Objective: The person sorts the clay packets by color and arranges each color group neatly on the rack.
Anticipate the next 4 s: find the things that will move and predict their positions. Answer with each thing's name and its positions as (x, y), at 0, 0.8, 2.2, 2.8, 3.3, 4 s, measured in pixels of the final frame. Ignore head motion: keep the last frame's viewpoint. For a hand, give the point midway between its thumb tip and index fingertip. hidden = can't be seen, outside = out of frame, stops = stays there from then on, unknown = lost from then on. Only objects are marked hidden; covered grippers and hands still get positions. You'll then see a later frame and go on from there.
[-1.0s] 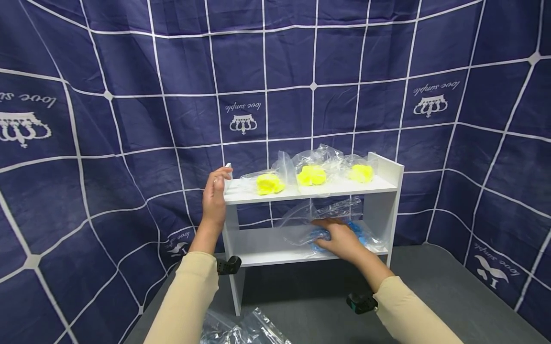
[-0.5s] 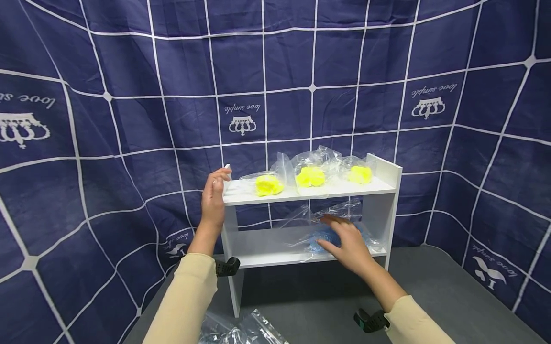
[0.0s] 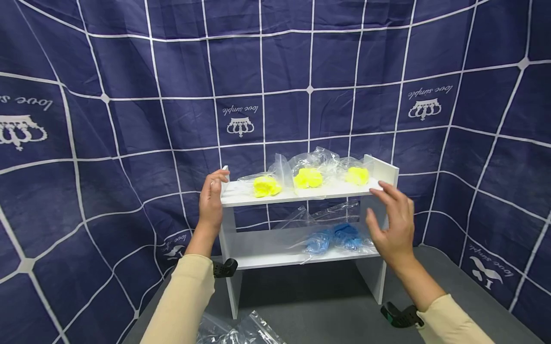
bunch of bagged blue clay packets: (257, 332) (257, 332) (257, 332) (269, 337) (264, 340) hidden
left hand: (216, 182) (215, 181) (250, 307) outside outside outside
right hand: (371, 201) (382, 168) stops

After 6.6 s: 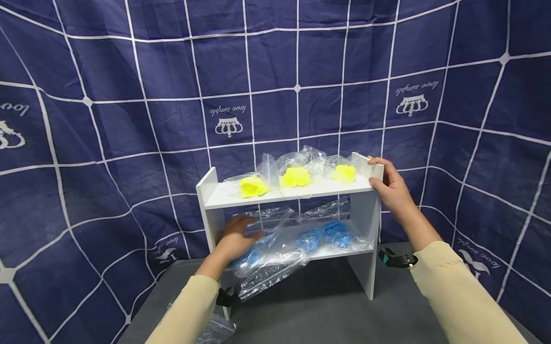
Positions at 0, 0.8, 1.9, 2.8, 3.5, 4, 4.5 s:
blue clay packet in clear bag: (214, 332) (214, 332) (196, 331) hidden (227, 337) (234, 330) (254, 266)
left hand: (255, 228) (243, 262) outside unknown

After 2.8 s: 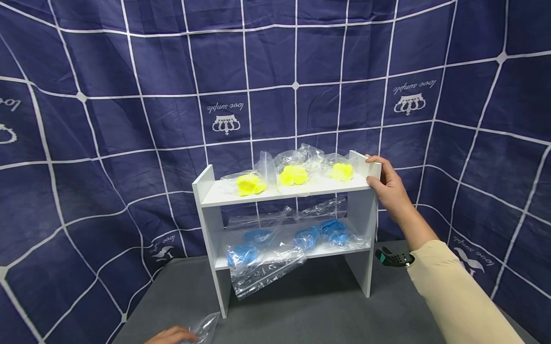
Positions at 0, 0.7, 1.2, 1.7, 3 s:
blue clay packet in clear bag: hidden (223, 335) (228, 328) (247, 265) (270, 232)

